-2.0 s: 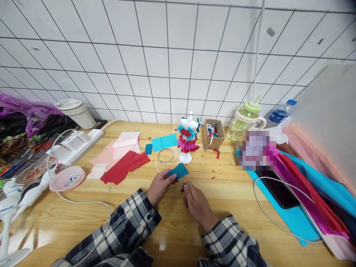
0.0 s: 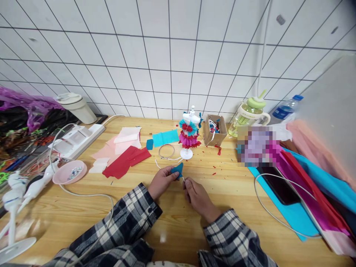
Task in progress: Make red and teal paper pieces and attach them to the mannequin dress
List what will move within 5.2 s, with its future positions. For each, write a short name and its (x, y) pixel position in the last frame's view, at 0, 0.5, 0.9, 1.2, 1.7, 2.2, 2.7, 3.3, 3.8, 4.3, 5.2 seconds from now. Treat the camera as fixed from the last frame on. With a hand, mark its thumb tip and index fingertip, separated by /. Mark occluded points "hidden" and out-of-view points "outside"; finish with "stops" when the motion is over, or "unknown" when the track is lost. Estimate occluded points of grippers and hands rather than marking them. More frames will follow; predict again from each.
black thread snips: (184, 181) (185, 182) (185, 182) (185, 183) (185, 182) (185, 185) (183, 182) (185, 182) (185, 182) (197, 175) (213, 179)
small teal paper piece: (179, 170) (184, 172) (185, 172) (185, 172) (185, 171) (186, 174) (185, 173) (186, 173) (185, 173) (180, 173) (185, 179)
right hand: (187, 181)/(185, 190) (187, 180)/(184, 190) (187, 180)/(185, 189) (186, 180)/(185, 188) (187, 180)/(185, 190) (186, 180)/(184, 190) (185, 179)/(181, 187) (186, 180)/(184, 188) (186, 180)/(183, 187) (197, 178)/(193, 179) (188, 176)/(187, 179)

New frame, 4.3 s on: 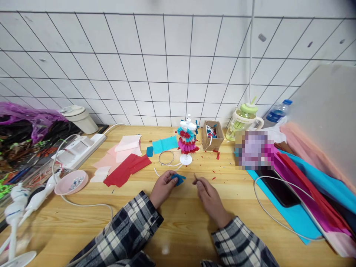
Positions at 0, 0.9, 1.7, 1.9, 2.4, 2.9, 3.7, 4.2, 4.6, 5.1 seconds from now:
black thread snips: (196, 179) (212, 184) stops
small teal paper piece: (180, 179) (186, 185) (188, 184) (188, 183) (188, 183) (187, 183) (187, 183) (187, 178) (187, 174) (187, 174)
small teal paper piece: hidden (179, 180) (142, 174) stops
mini mannequin with paper dress: (187, 139) (187, 139) (180, 135) (178, 134) (192, 136) (188, 137) (189, 138) (189, 138) (190, 138) (192, 134)
thin white tape roll: (166, 157) (166, 157) (166, 157) (166, 157) (166, 157) (166, 157) (159, 164) (158, 169) (157, 171) (154, 173)
right hand: (197, 182)/(193, 184) (188, 181)/(187, 184) (189, 182)/(189, 184) (189, 182)/(189, 184) (189, 183)/(188, 184) (189, 182)/(188, 184) (190, 181)/(190, 183) (188, 178)/(186, 169) (185, 167)/(184, 158) (187, 164)/(188, 157)

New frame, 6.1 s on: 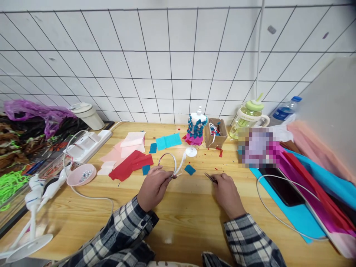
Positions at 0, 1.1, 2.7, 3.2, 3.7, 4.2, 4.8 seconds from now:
black thread snips: (212, 179) (209, 185) hidden (238, 186) (241, 193) (244, 202) (261, 214)
thin white tape roll: (167, 165) (176, 179) (156, 178) (175, 187) (172, 189) (156, 174) (140, 173)
left hand: (169, 178)/(176, 176) (178, 193)/(186, 187) (164, 192)/(167, 191) (175, 192)/(179, 185) (174, 192)/(176, 191) (155, 189)/(168, 187) (145, 186)/(154, 189)
right hand: (216, 182)/(211, 177) (195, 185)/(191, 179) (204, 216)/(204, 219) (214, 181)/(213, 178) unknown

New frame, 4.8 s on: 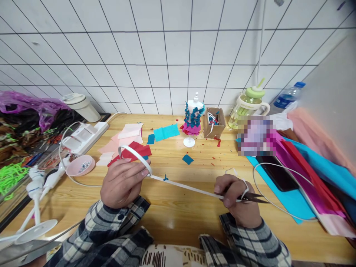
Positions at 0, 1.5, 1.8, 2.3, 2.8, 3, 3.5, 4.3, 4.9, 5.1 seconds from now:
black thread snips: (253, 197) (254, 173) (254, 173) (256, 178) (264, 179) (266, 179) (266, 179) (263, 178) (287, 196) (289, 197)
thin white tape roll: (135, 162) (157, 178) (157, 175) (140, 157) (143, 160) (141, 161) (149, 163) (147, 157) (131, 163) (132, 161)
left hand: (140, 174)/(148, 176) (157, 173)/(157, 166) (164, 173)/(160, 179) (147, 171)/(155, 167) (149, 174)/(155, 169) (149, 174)/(154, 172) (148, 177)/(158, 177) (145, 171)/(154, 169) (139, 175)/(144, 176) (137, 174)/(140, 176)
right hand: (228, 202)/(226, 207) (234, 170)/(241, 172) (233, 169)/(241, 173) (236, 174)/(244, 180) (240, 175)/(248, 181) (242, 176)/(250, 183) (241, 175)/(251, 182) (244, 176)/(246, 170) (256, 196)/(261, 200) (261, 199)/(263, 204)

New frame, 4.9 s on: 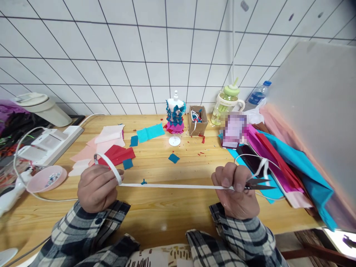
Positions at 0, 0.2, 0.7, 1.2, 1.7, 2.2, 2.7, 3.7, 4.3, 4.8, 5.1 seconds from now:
black thread snips: (255, 184) (256, 185) (223, 160) (184, 189) (165, 191) (164, 190) (176, 180) (208, 172) stops
thin white tape roll: (108, 170) (110, 168) (148, 187) (133, 178) (133, 185) (131, 192) (121, 175) (111, 181) (136, 166) (149, 171) (151, 172)
long white tape backing strip: hidden hidden hidden hidden hidden hidden (171, 173) (156, 172) (222, 85) (194, 117) hidden
left hand: (119, 182)/(124, 183) (117, 181)/(121, 183) (150, 184)/(151, 188) (131, 170)/(133, 177) (127, 178)/(130, 186) (126, 184)/(128, 196) (125, 174)/(129, 169) (115, 178)/(117, 181) (137, 172)/(143, 165) (145, 179)/(149, 178) (148, 183)/(153, 181)
right hand: (230, 188)/(236, 190) (234, 191)/(238, 194) (211, 160)/(216, 158) (178, 176)/(170, 184) (164, 173)/(154, 186) (162, 173)/(154, 187) (177, 174)/(175, 184) (173, 170)/(171, 172) (225, 83)/(227, 80) (203, 122)/(201, 117) (170, 174)/(155, 169)

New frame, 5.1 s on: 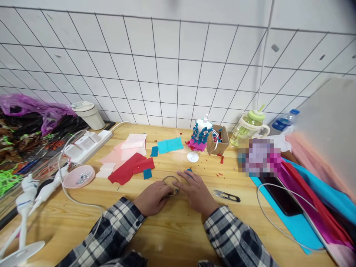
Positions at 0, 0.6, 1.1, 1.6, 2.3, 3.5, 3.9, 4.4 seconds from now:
thin white tape roll: (170, 185) (171, 199) (172, 196) (176, 203) (177, 167) (179, 163) stops
short white tape piece: hidden hidden hidden hidden (165, 183) (191, 180) (195, 178) (188, 178)
left hand: (167, 197)/(172, 196) (158, 197)/(168, 195) (184, 217)/(183, 216) (182, 222)/(183, 224) (158, 200)/(166, 192) (184, 186)/(187, 183) (192, 185)/(193, 186) (186, 184)/(185, 186)
right hand: (189, 191)/(176, 183) (195, 204)/(185, 198) (188, 214)/(189, 216) (198, 200)/(195, 190) (165, 166)/(172, 150) (198, 189)/(192, 178) (204, 189)/(198, 173) (206, 182)/(207, 172)

